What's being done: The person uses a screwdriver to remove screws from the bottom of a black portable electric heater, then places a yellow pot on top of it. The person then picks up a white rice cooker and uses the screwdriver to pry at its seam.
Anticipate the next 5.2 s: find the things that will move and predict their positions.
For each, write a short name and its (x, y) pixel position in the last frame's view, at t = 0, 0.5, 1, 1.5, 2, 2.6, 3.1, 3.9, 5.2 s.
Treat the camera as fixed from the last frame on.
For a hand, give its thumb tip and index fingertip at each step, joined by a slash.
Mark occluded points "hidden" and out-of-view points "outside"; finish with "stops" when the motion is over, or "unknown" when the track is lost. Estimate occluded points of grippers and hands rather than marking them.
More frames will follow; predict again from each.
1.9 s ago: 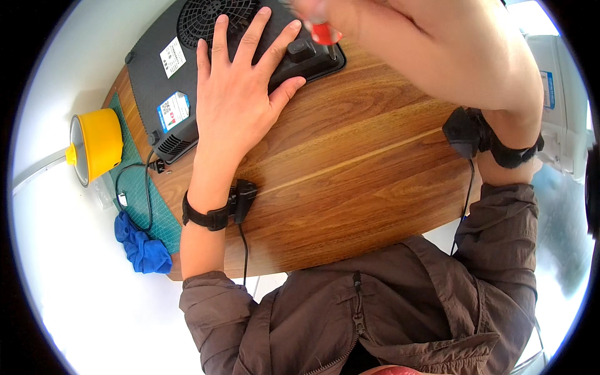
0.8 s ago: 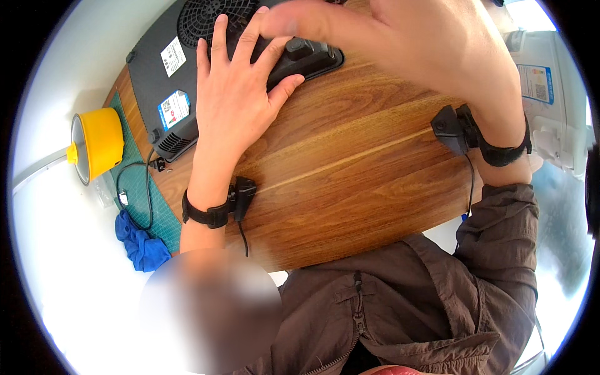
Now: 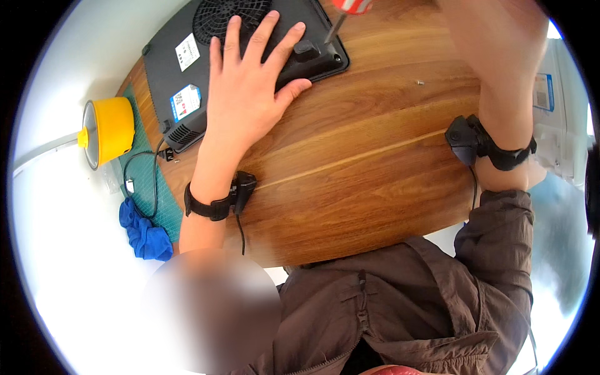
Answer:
black portable electric cooktop: (234, 54) (209, 64) (225, 69) (236, 88) (243, 80) stops
red and white stars-and-stripes screwdriver: hidden outside outside (394, 4) outside outside outside outside outside
small silver screw: (175, 161) (175, 161) (175, 161) (175, 161) hidden hidden hidden (208, 41) outside
left hand: (309, 78)/(302, 32) (322, 68)/(326, 53) (326, 111)/(328, 102) (262, 165)/(272, 154) (186, 160)/(183, 151) (182, 162)/(184, 154) (185, 167)/(183, 157) (199, 56)/(191, 49) (214, 10)/(208, 0)

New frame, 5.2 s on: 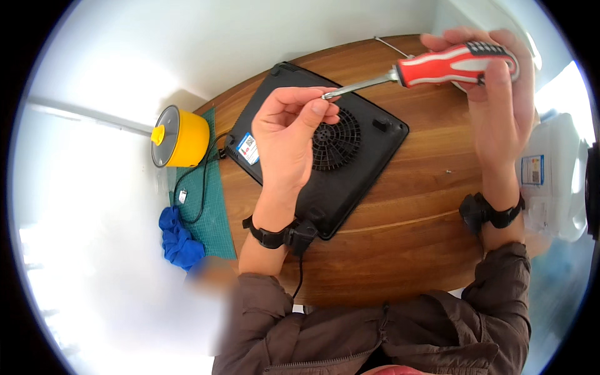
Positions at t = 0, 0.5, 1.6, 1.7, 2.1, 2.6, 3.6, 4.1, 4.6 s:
red and white stars-and-stripes screwdriver: (431, 68) (460, 89) (428, 85) (434, 89) (434, 93) (425, 97) (411, 95) (417, 96) (413, 100)
small silver screw: (325, 97) (397, 120) hidden hidden hidden hidden hidden (427, 126) (426, 128)
left hand: (318, 101)/(315, 92) (384, 123)/(389, 107) (402, 124)/(399, 108) (401, 123)/(398, 110) (403, 124)/(404, 115) (390, 128)/(388, 116) (325, 176)/(336, 129) (326, 177)/(336, 129) unknown
right hand: (508, 63)/(485, 25) (448, 94)/(466, 53) (420, 94)/(436, 77) (430, 101)/(444, 82) (431, 105)/(444, 84) (426, 108)/(434, 88) (407, 95)/(395, 53) (413, 100)/(394, 60) (402, 89)/(396, 48)

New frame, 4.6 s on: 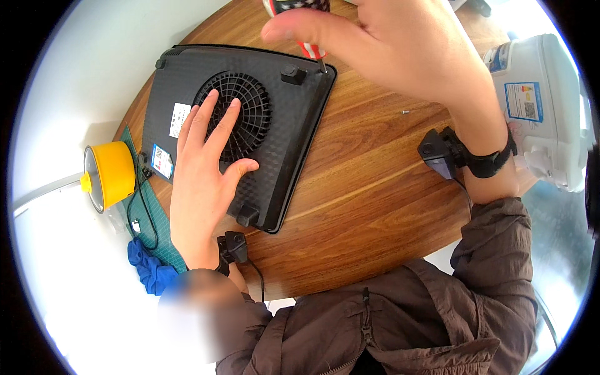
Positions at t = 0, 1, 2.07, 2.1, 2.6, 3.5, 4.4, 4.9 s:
red and white stars-and-stripes screwdriver: (306, 26) (313, 17) (311, 41) (312, 49) (322, 52) (313, 53) (281, 17) (301, 12)
small silver screw: (325, 71) (329, 71) (331, 75) (329, 75) (330, 74) (329, 75) (318, 65) (311, 59)
right hand: (278, 15)/outside (288, 28)/outside (248, 56)/outside (254, 56)/outside (278, 42)/outside (274, 8)/outside (288, 49)/(269, 12) (285, 52)/(265, 17)

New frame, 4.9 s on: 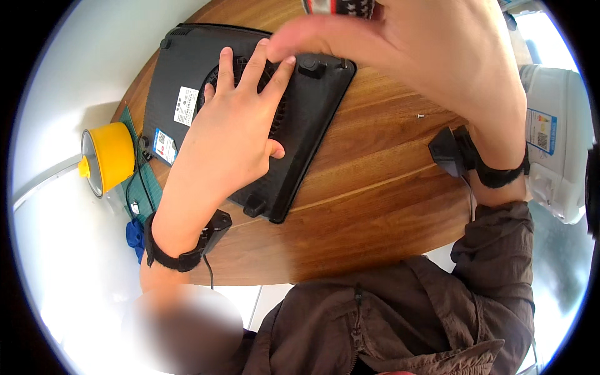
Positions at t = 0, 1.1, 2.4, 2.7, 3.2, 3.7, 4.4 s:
red and white stars-and-stripes screwdriver: (339, 11) (313, 15) outside outside outside (512, 3) outside
small silver screw: (345, 66) (311, 61) (225, 54) hidden hidden hidden hidden
left hand: (267, 140)/(290, 63) (254, 135)/(274, 61) (225, 62)/(226, 55) (225, 81)/(227, 73) (272, 115)/(261, 110) (311, 123)/(299, 127) (320, 112)/(304, 112)
right hand: (316, 52)/(298, 12) outside unknown

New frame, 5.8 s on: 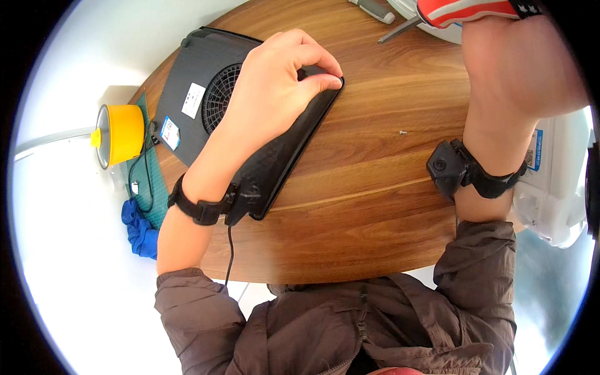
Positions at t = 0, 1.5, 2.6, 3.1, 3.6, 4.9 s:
red and white stars-and-stripes screwdriver: (452, 9) (411, 19) (405, 22) (399, 26) (395, 30) (358, 37)
left hand: (331, 82)/(329, 73) (333, 80)/(322, 72) (323, 86)/(325, 85) (324, 89)/(329, 76) stops

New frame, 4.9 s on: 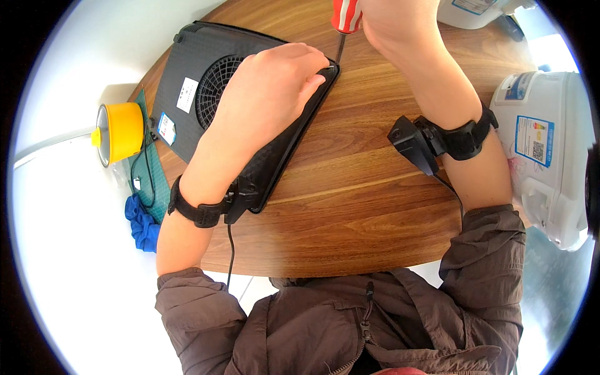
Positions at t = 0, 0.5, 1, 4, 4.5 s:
black portable electric cooktop: (234, 111) (234, 111) (234, 111) hidden (216, 158)
red and white stars-and-stripes screwdriver: (347, 14) (363, 9) outside hidden hidden
left hand: (318, 79)/(322, 63) (331, 66)/(324, 58) (325, 45)/(317, 42) unknown

